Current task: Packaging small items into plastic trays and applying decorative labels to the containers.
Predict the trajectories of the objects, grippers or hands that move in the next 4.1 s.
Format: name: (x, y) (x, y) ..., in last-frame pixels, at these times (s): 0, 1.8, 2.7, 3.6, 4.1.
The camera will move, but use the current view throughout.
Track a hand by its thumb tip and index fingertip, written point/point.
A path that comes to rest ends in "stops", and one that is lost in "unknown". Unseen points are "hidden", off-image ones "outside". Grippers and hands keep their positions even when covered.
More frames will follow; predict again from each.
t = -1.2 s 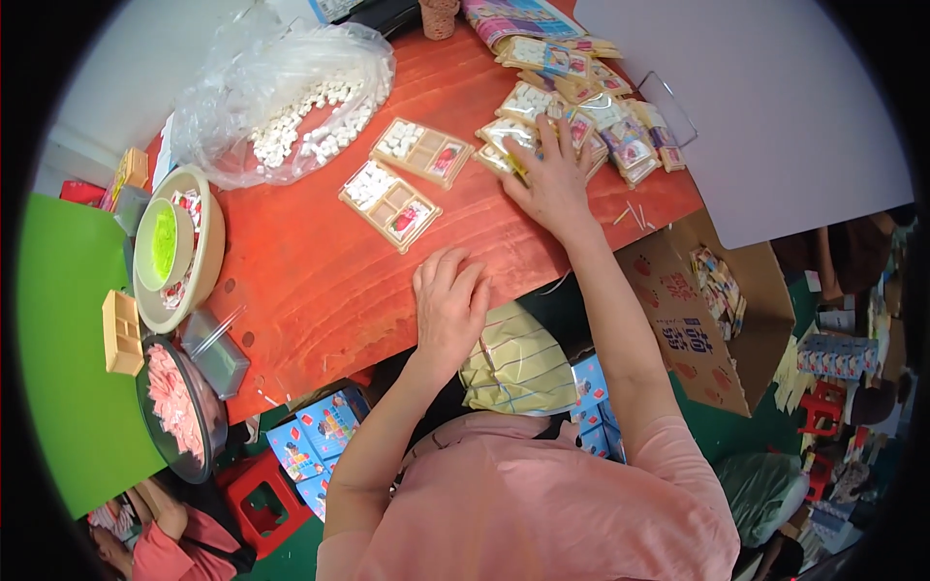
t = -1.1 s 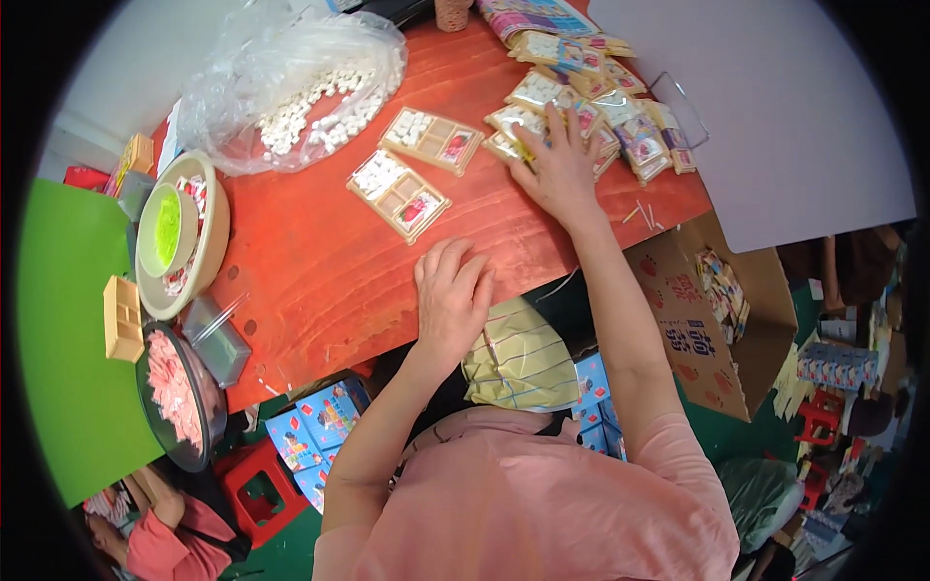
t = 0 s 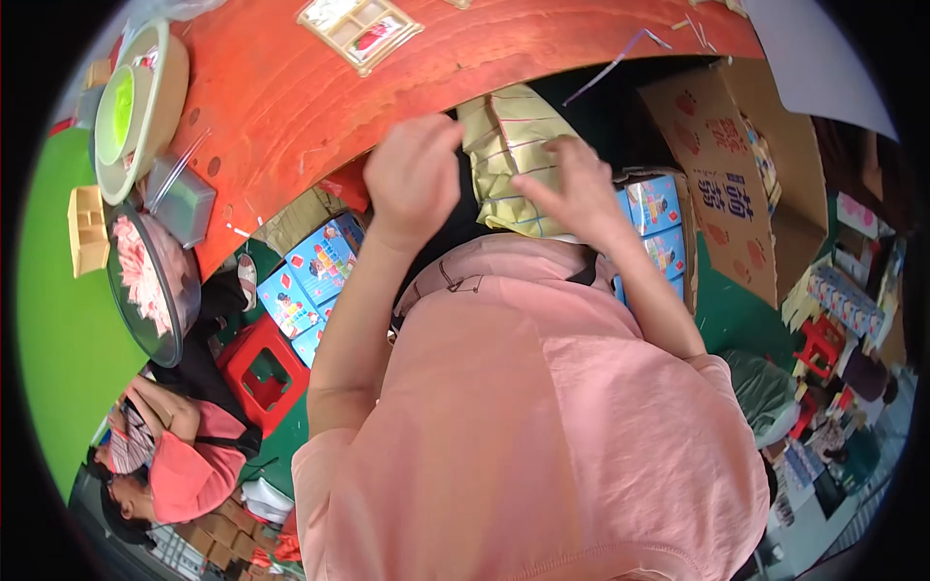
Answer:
pale yellow sticker backing sheet: (519, 160) (694, 171) hidden hidden hidden
left hand: (449, 144)/(459, 122) (569, 264)/(601, 248) unknown
right hand: (527, 175)/(550, 147) (763, 207)/(800, 153) unknown

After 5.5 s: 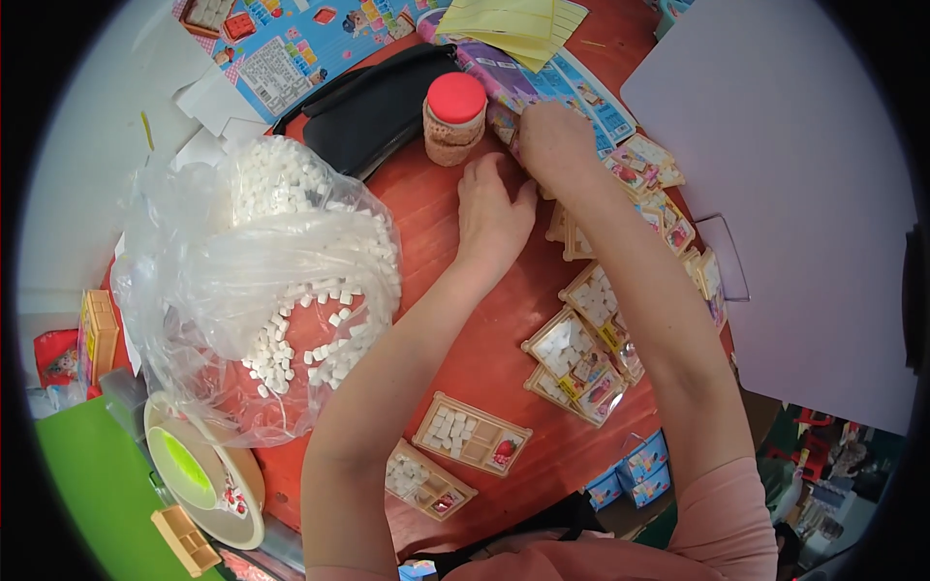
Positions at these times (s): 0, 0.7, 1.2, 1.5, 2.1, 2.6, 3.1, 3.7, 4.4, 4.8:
multicolored label sheet: (533, 83) (588, 18) (810, 362) (733, 543) outside (528, 576) (619, 542) (630, 555) (629, 541) (620, 546)
left hand: (529, 183)/(499, 158) (567, 161)/(527, 157) (552, 511)/(555, 380) outside/(666, 529) outside outside/(527, 566) (495, 569)/(532, 530) (568, 580)/(574, 569) (562, 579)/(569, 569) (561, 576)/(568, 567)
right hand: (523, 132)/(535, 132) outside (874, 444)/(863, 418) (767, 548)/(767, 526) outside outside/(576, 542) (698, 526)/(704, 507) (692, 535)/(708, 510) (705, 505)/(711, 486) (682, 521)/(689, 498)

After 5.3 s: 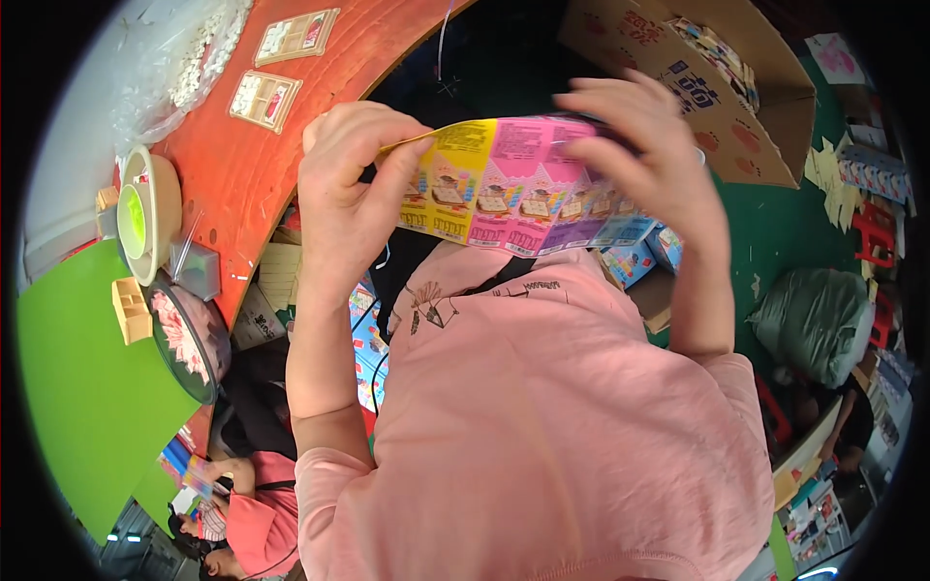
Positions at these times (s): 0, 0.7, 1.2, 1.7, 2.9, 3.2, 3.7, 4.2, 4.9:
multicolored label sheet: (520, 174) (471, 148) (365, 109) (253, 186) (248, 190) (250, 193) (250, 193) (250, 193) (232, 179)
yellow label strip: hidden hidden hidden (302, 240) (284, 215) (283, 216) (281, 217) (276, 225) (245, 193)
left hand: (415, 145)/(414, 139) (326, 196)/(326, 181) (307, 234)/(315, 225) (272, 275)/(279, 264) (274, 266)/(278, 255) (278, 264)/(278, 255) (281, 261)/(282, 252) (279, 262)/(280, 255) (270, 221)/(252, 217)
right hand: (588, 142)/(582, 106) (614, 91)/(605, 91) outside (224, 212)/(212, 192) (282, 262)/(267, 259) (276, 260)/(269, 258) (269, 259)/(268, 256) (259, 249)/(262, 243) (230, 164)/(231, 172)

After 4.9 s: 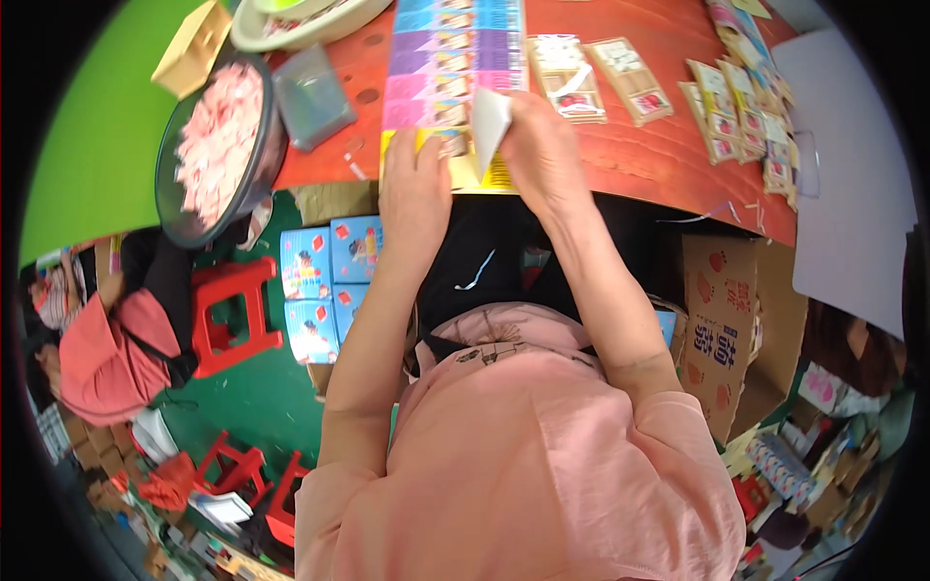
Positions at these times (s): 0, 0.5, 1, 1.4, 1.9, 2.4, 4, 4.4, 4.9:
multicolored label sheet: (452, 80) (432, 87) stops
yellow label strip: (490, 134) (655, 151) (589, 120) (564, 86) (561, 92) (582, 183) (641, 326) (643, 323) (627, 204)
beige plastic candy tray: (567, 78) (567, 78) (567, 78) (567, 78) (564, 84) (587, 172) (641, 359) (654, 346) (637, 187)
left hand: (443, 160)/(435, 136) (598, 147)/(605, 131) (522, 85)/(539, 90) (526, 84)/(493, 68) (529, 87)/(518, 73) (547, 167)/(546, 153) (609, 340)/(638, 327) (621, 326)/(653, 315) (621, 205)/(618, 192)
right hand: (519, 100)/(499, 98) (634, 169)/(645, 166) (635, 122)/(641, 98) (612, 80)/(615, 72) (603, 99)/(594, 87) (596, 200)/(618, 182) (655, 341)/(650, 329) (656, 329)/(653, 319) (594, 241)/(672, 169)

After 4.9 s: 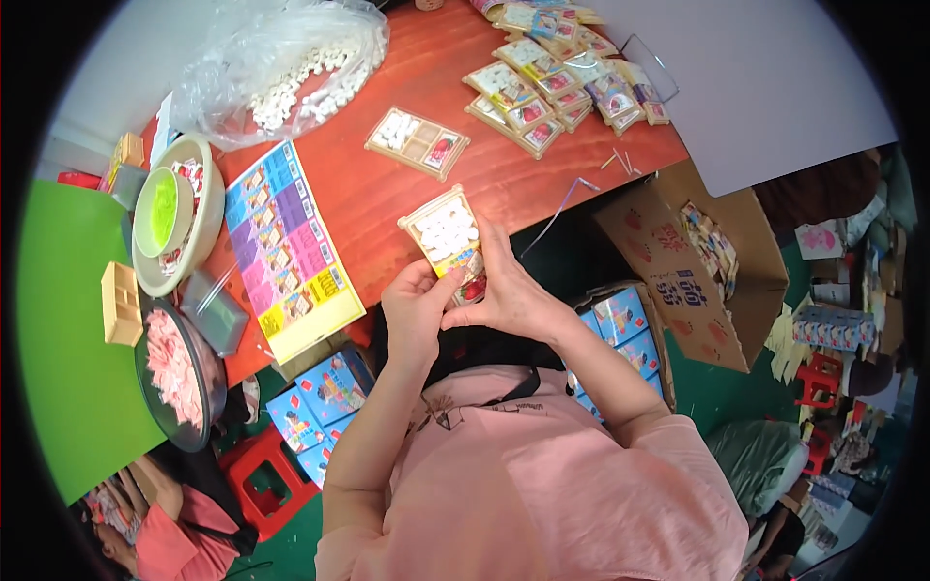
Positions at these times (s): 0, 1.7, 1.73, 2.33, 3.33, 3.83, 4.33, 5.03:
multicolored label sheet: (288, 250) (344, 250) (342, 252) (344, 259) (300, 253) stops
yellow label strip: (301, 304) (363, 289) (358, 293) (357, 293) (461, 180) (353, 275) (311, 314) (323, 283)
beige plastic candy tray: (417, 144) (417, 144) (417, 144) (417, 144) (417, 144) (417, 144) (413, 164) (424, 187)
left hand: (457, 268)/(452, 256) (331, 340)/(337, 333) (330, 340)/(335, 333) (330, 336)/(330, 334) (279, 343)/(274, 343) (313, 310)/(334, 298) (278, 339)/(295, 328) (260, 334)/(282, 319)
right hand: (446, 316)/(478, 205) (342, 315)/(332, 308) (339, 319)/(330, 313) (327, 333)/(326, 328) (512, 136)/(488, 118) (371, 300)/(357, 277) (417, 193)/(423, 147) (424, 201)/(435, 183)

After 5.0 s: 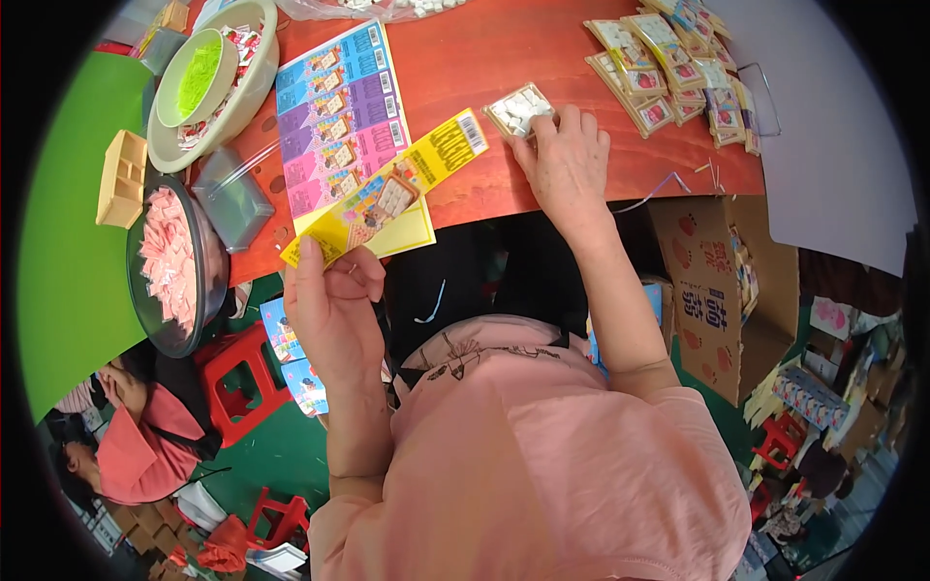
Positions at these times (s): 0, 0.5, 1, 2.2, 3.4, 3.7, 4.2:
yellow label strip: (389, 193) (467, 145) (559, 145) (536, 158) (524, 214) (543, 216) (562, 209)
beige plastic candy tray: (530, 123) (552, 155) (552, 155) (535, 153) (513, 201) (540, 197) (558, 195)
left hand: (301, 239)/(333, 225) (409, 155)/(426, 158) (500, 143)/(518, 147) (510, 177)/(488, 166) (515, 227)/(506, 206) (538, 225)/(530, 209) (526, 218)/(519, 201)
right hand: (519, 137)/(537, 122) (589, 102)/(566, 93) (617, 122)/(592, 112) (567, 130)/(571, 127) (597, 208)/(569, 186) (574, 209)/(557, 197) (584, 214)/(575, 197)

